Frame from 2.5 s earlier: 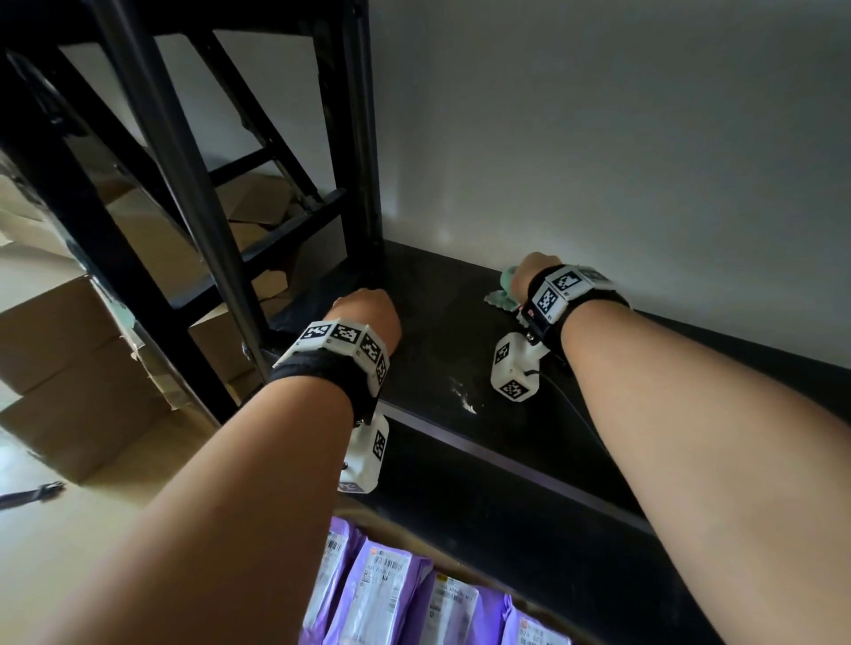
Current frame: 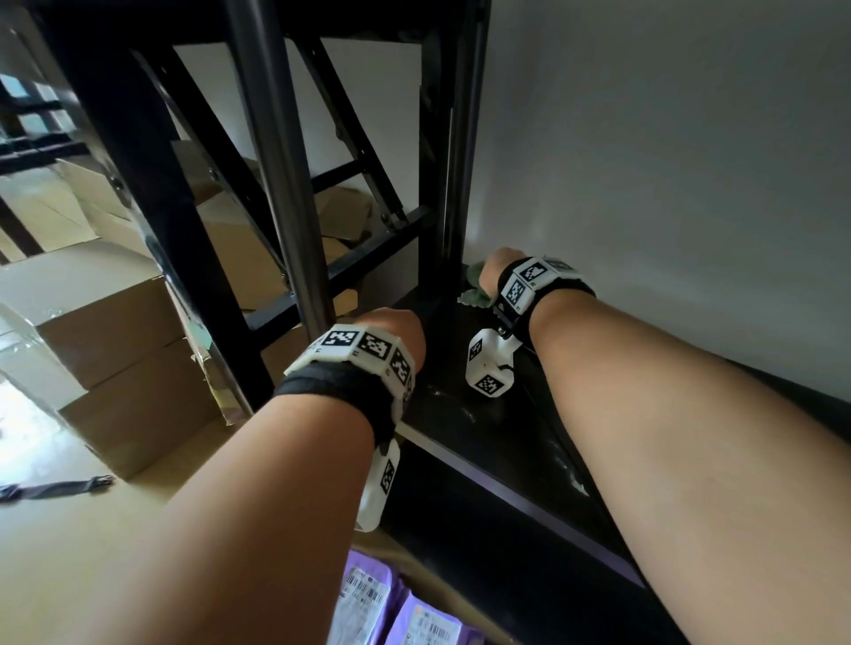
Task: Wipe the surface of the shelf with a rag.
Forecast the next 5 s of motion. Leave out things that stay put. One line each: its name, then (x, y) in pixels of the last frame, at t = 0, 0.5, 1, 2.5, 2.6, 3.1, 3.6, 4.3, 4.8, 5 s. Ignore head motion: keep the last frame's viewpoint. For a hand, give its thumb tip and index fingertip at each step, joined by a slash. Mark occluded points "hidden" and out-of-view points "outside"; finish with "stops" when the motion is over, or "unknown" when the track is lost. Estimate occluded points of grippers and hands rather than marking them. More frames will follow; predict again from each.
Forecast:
green and pink rag: hidden (441, 292) (451, 342) (493, 399) (499, 406) (583, 429) (649, 476) (521, 451) (566, 463) (559, 465)

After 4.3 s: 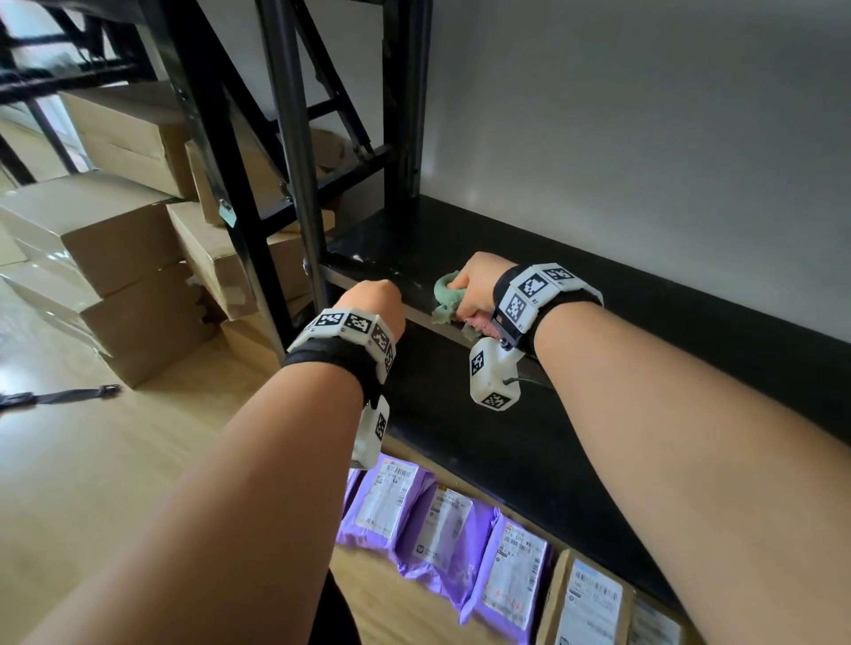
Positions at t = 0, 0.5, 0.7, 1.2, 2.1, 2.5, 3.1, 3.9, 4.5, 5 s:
green and pink rag: (452, 301) (477, 298) (474, 303) (420, 289) (418, 263) (367, 249) (350, 234) (351, 259) (363, 265) (344, 263)
left hand: (383, 309)/(389, 299) (389, 324)/(388, 320) (386, 321)/(385, 315) (344, 301)/(350, 273) (339, 291)/(345, 283) (329, 288)/(344, 272) (300, 277)/(314, 268) (295, 287)/(311, 274) (289, 285)/(299, 270) (283, 280)/(291, 274)
right hand: (462, 317)/(458, 301) (485, 287)/(483, 283) (488, 310)/(486, 303) (428, 297)/(442, 289) (414, 264)/(440, 267) (352, 248)/(387, 247) (354, 238)/(359, 231) (351, 263)/(362, 263) (364, 273)/(385, 267) (347, 254)/(353, 259)

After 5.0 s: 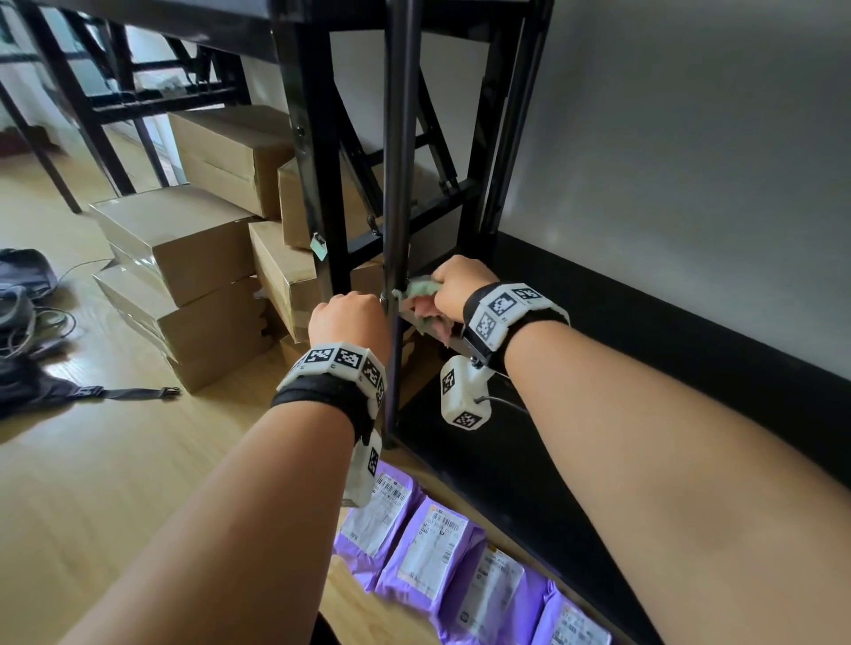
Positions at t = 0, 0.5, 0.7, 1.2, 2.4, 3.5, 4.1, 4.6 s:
green and pink rag: (424, 303) (422, 270) (419, 280) (416, 304) (427, 267) (409, 306) (435, 272) (416, 287)
left hand: (366, 320)/(372, 313) (372, 315)/(383, 304) (372, 318)/(384, 306) (351, 335)/(364, 317) (367, 323)/(374, 305) (350, 346)/(365, 323) (367, 328)/(379, 310) (363, 334)/(378, 316)
right hand: (429, 295)/(433, 300) (410, 278)/(418, 270) (408, 262)/(415, 265) (416, 305)/(429, 308) (416, 245)/(430, 263) (401, 312)/(417, 319) (448, 278)/(438, 255) (428, 297)/(415, 280)

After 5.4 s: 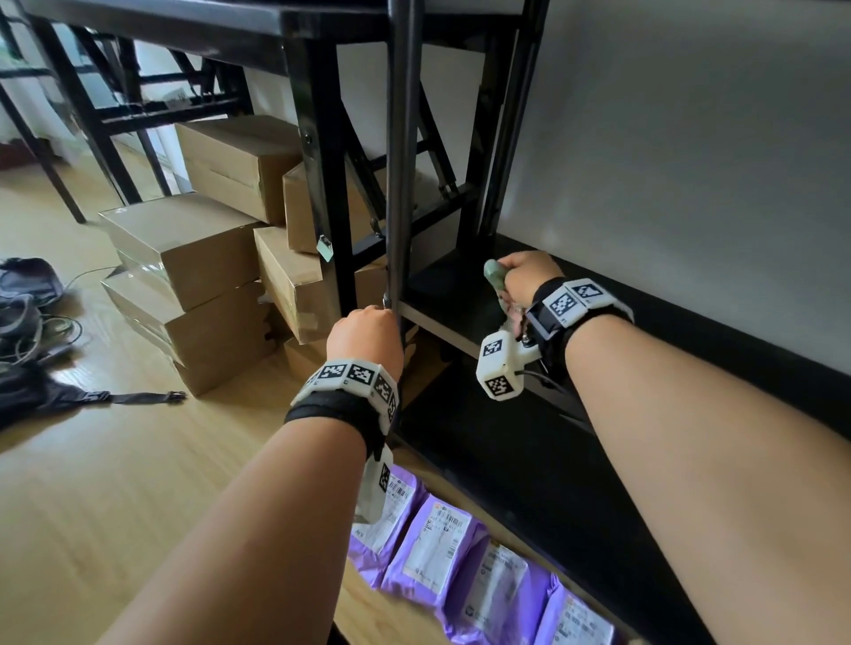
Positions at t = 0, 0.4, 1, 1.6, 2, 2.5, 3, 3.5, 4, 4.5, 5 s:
green and pink rag: (500, 285) (420, 306) (439, 338) (579, 418) (709, 492) outside (843, 566) outside outside outside outside
left hand: (378, 337)/(394, 317) (375, 347)/(389, 327) (384, 365)/(396, 346) (496, 417)/(503, 396) (583, 463)/(589, 436) (715, 517)/(724, 490) (739, 500)/(753, 466) outside outside (703, 540)/(715, 461) (730, 536)/(750, 462)
right hand: (508, 271)/(489, 268) (440, 298)/(412, 291) (455, 358)/(440, 334) (600, 437)/(572, 426) (726, 511)/(692, 499) outside/(828, 579) (842, 587)/(820, 566) outside outside outside/(844, 569) outside

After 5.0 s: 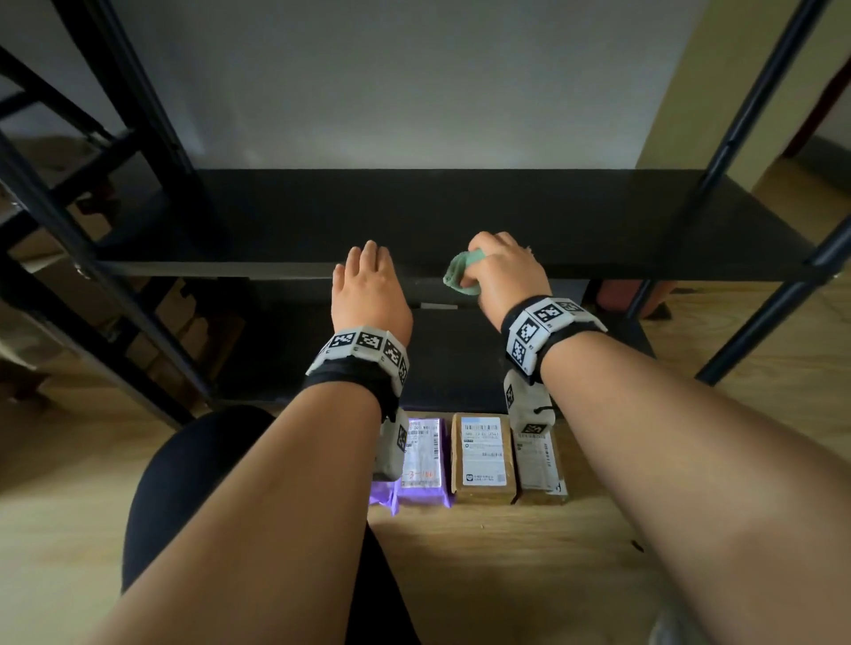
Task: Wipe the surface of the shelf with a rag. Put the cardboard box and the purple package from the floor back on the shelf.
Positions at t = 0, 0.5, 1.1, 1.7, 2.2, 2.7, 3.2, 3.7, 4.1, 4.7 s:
green and pink rag: (463, 271) (644, 270) (752, 270) (811, 374) (769, 503) (754, 530) (750, 535) (745, 540) stops
left hand: (384, 289)/(377, 237) (539, 280)/(547, 228) (673, 289)/(686, 244) (733, 355)/(756, 331) (728, 471)/(739, 459) (715, 492)/(728, 469) (665, 464)/(681, 437) (540, 459)/(537, 440) (529, 466)/(520, 446) (536, 462)/(530, 462)
right hand: (482, 282)/(471, 274) (655, 288)/(644, 278) (742, 297)/(741, 286) (802, 392)/(783, 367) (772, 519)/(761, 500) (786, 550)/(774, 523) (767, 506)/(756, 480) (617, 473)/(605, 448) (578, 463)/(568, 462) (584, 479)/(577, 471)

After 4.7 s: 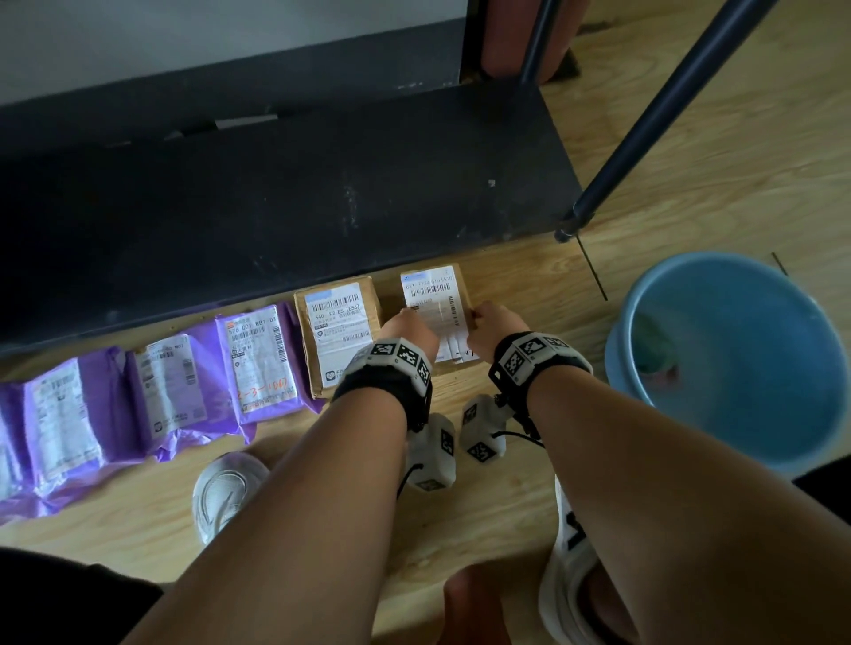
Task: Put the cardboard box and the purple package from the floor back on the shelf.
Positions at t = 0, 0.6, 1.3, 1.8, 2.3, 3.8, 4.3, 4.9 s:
small narrow cardboard box: (437, 314) (522, 249) outside outside outside stops
wider cardboard box with white label: (339, 331) (339, 331) (339, 331) (339, 331) (339, 331) (354, 327) (394, 291) hidden
left hand: (414, 332)/(410, 330) (472, 266)/(461, 243) outside outside outside (316, 356)/(314, 341) (322, 315)/(324, 289) outside
right hand: (476, 336)/(470, 325) (552, 281)/(574, 239) outside outside outside (391, 340)/(402, 327) (436, 292)/(462, 252) outside

